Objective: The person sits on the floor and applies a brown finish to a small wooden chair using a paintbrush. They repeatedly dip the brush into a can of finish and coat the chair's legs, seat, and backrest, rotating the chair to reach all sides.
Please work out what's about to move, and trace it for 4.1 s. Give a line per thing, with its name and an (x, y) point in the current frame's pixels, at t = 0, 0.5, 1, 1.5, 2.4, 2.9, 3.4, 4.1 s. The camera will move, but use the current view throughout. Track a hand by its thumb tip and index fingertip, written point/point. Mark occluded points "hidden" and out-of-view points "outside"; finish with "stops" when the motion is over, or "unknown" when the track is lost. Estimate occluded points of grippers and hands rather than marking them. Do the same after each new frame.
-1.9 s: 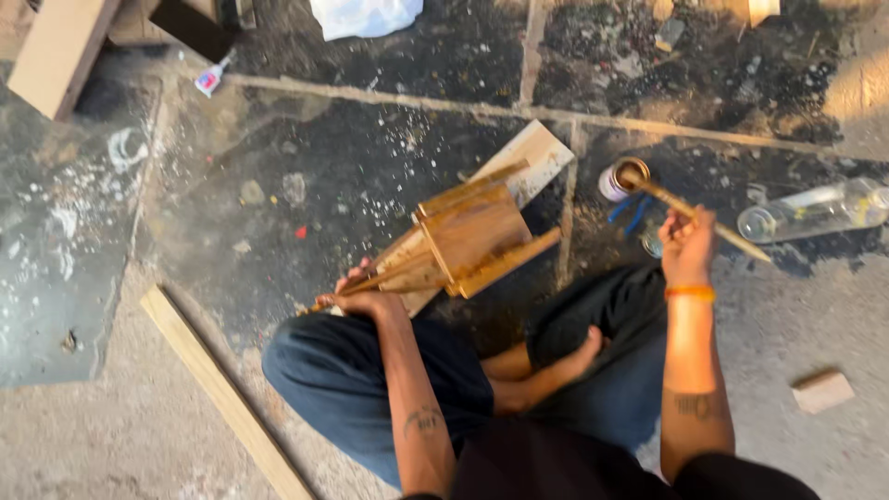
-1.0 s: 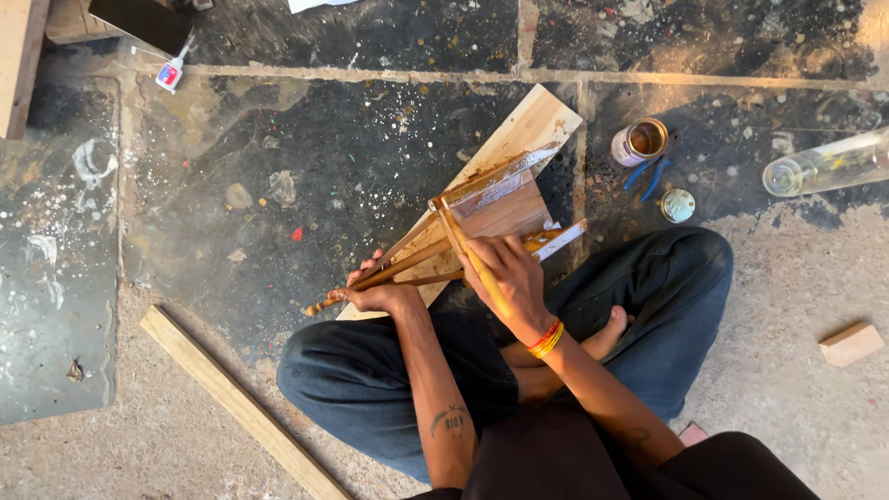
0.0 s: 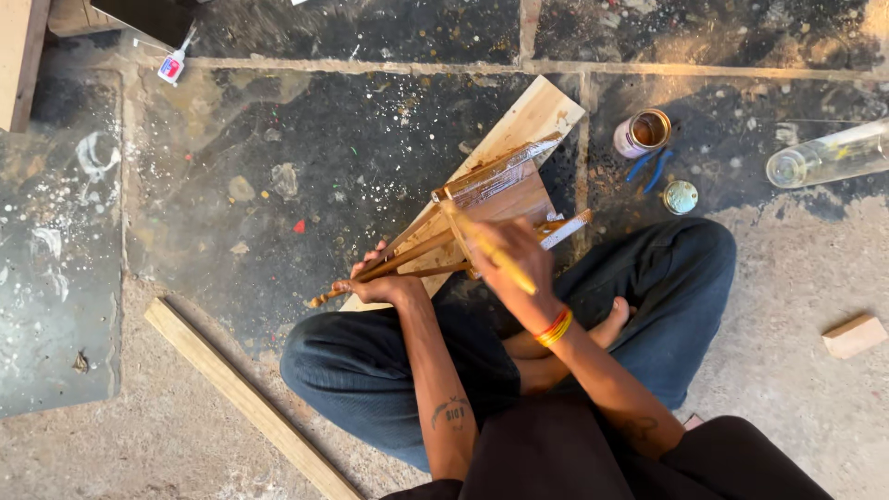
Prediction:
wooden-handled paintbrush: (486, 246) (581, 180) (508, 224) (471, 249) (732, 153) (676, 192) (569, 228) (522, 239)
right hand: (471, 238)/(475, 222) (558, 177)/(560, 171) (487, 231)/(487, 216) (460, 251)/(462, 232) (719, 141)/(716, 138) (673, 190)/(657, 192) (549, 221)/(550, 209) (514, 229)/(514, 225)

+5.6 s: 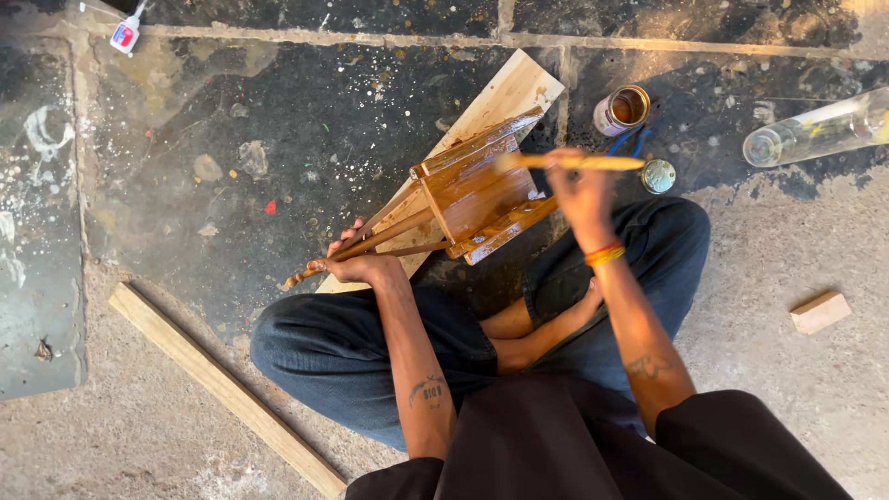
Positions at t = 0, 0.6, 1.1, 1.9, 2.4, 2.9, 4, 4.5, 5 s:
small wooden chair-like model: (476, 194) (476, 195) (474, 185) (455, 181) (459, 180) (467, 177) stops
wooden-handled paintbrush: (572, 162) (560, 156) (507, 213) (713, 123) (668, 168) (546, 198) (521, 211) (487, 263) (461, 276)
left hand: (315, 273)/(342, 248) (314, 274)/(341, 248) (310, 274)/(338, 248) (300, 284)/(327, 254) (301, 279)/(329, 250) stops
right hand: (548, 158)/(550, 153) (539, 153)/(543, 146) (484, 220)/(485, 210) (692, 105)/(687, 103) (667, 162)/(653, 162) (534, 190)/(539, 175) (501, 211)/(505, 198) (463, 247)/(465, 230) (448, 270)/(451, 252)

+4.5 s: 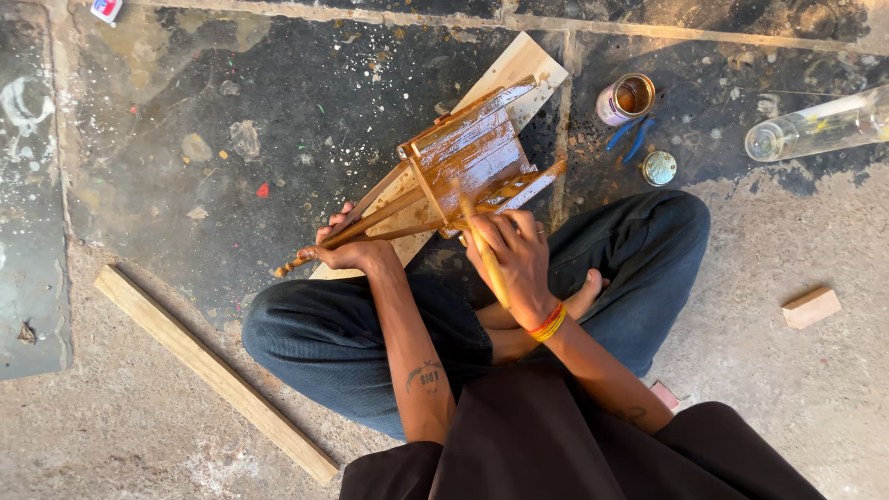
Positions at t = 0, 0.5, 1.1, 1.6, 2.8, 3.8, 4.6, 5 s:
wooden-handled paintbrush: (485, 253) (458, 265) (576, 169) (546, 174) (715, 152) (525, 220) (595, 158) (493, 229)
right hand: (460, 236)/(463, 218) (445, 259)/(448, 240) (564, 161)/(571, 157) (524, 172)/(527, 167) (708, 139)/(702, 137) (497, 221)/(499, 214) (573, 155)/(578, 149) (474, 225)/(479, 216)

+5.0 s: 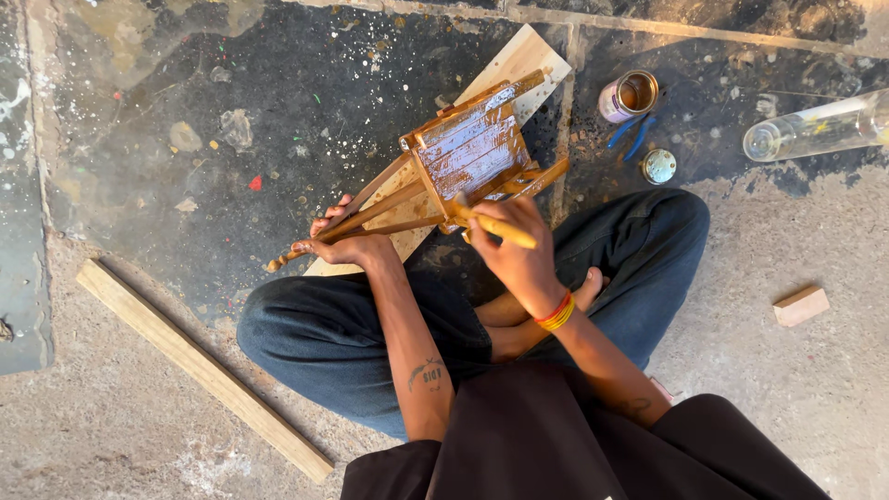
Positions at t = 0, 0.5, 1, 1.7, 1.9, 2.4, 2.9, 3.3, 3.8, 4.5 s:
small wooden chair-like model: (469, 156) (469, 156) (471, 150) (470, 154) (472, 156) (469, 158) (461, 160) (406, 133) (411, 141) (415, 153)
wooden-handled paintbrush: (493, 225) (576, 165) (531, 196) (555, 154) (570, 137) (579, 114) (754, 156) (729, 162) (684, 129) (698, 140)
left hand: (295, 254)/(327, 226) (297, 253)/(328, 225) (299, 253)/(329, 225) (299, 254)/(327, 226) (298, 252)/(328, 226) (295, 258)/(325, 228) (276, 225)/(302, 203) (292, 199)/(308, 179) (300, 200)/(313, 174) (296, 205)/(309, 180)
right hand: (473, 221)/(479, 212) (556, 159)/(562, 154) (503, 202)/(503, 194) (534, 156)/(534, 149) (550, 128)/(560, 119) (556, 108)/(560, 100) (743, 144)/(709, 140) (692, 149)/(691, 128) (654, 123)/(662, 96) (657, 140)/(644, 118)

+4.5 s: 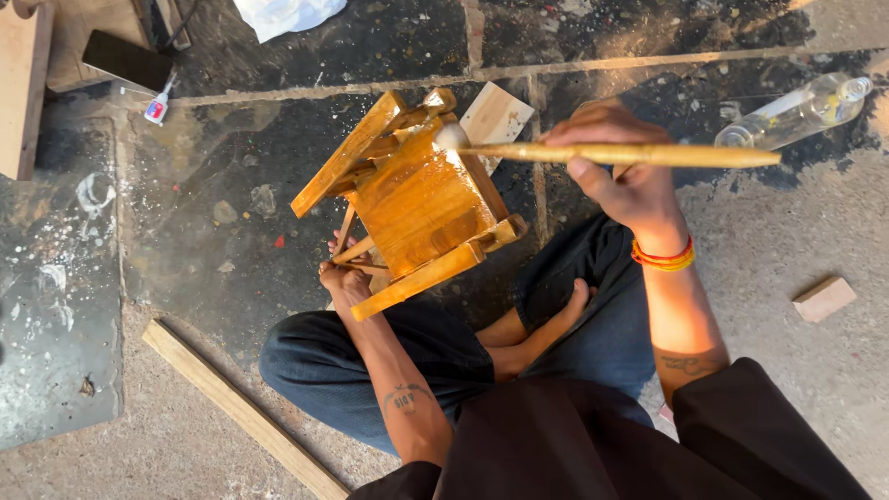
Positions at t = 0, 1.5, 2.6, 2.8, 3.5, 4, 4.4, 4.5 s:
small wooden chair-like model: (420, 206) (441, 235) (437, 211) (438, 212) (442, 210) (440, 216) stops
wooden-handled paintbrush: (611, 153) (631, 131) (667, 116) (707, 128) (674, 130) (706, 142) (677, 173) (677, 164)
left hand: (322, 264)/(329, 241) (303, 263)/(321, 238) (256, 298)/(285, 276) (257, 298)/(285, 276) (258, 298)/(287, 275) (258, 294)/(284, 278) stops
right hand: (575, 158)/(565, 143) (607, 170)/(586, 169) (643, 113)/(648, 111) (685, 122)/(681, 122) (651, 132)/(652, 124) (687, 133)/(680, 132) (628, 184)/(623, 171) (629, 177)/(621, 164)

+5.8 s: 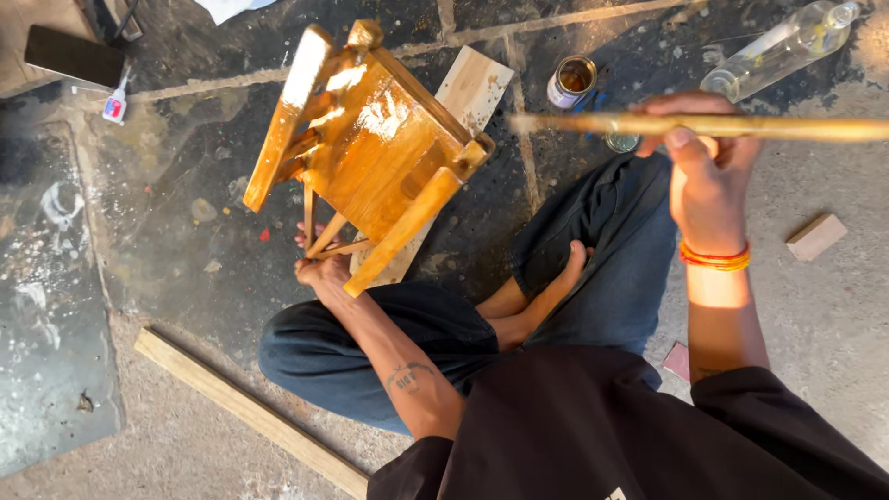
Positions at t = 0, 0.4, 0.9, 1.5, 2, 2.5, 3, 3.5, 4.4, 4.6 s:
small wooden chair-like model: (378, 156) (357, 142) (372, 204) (382, 240) (385, 228) (411, 226) (438, 233) (450, 216) (394, 157) (405, 153)
wooden-handled paintbrush: (702, 125) (661, 151) (661, 126) (637, 113) (577, 111) (581, 69) (494, 34) (646, 93) (652, 109) (649, 100)
left hand: (295, 253)/(295, 240) (303, 252)/(302, 238) (303, 252)/(306, 234) (295, 261)/(306, 246) (295, 263)/(309, 249) (293, 262)/(308, 248) (278, 253)/(298, 239) (283, 254)/(300, 241) (278, 313)/(292, 274) (278, 308)/(292, 265)
right hand: (659, 138)/(646, 129) (626, 153)/(613, 139) (644, 131)/(622, 163) (612, 120)/(592, 120) (531, 115)/(522, 85) (583, 76)/(567, 62) (527, 44)/(534, 46) (648, 93)/(642, 87) (638, 102)/(636, 98) (640, 93)/(640, 89)

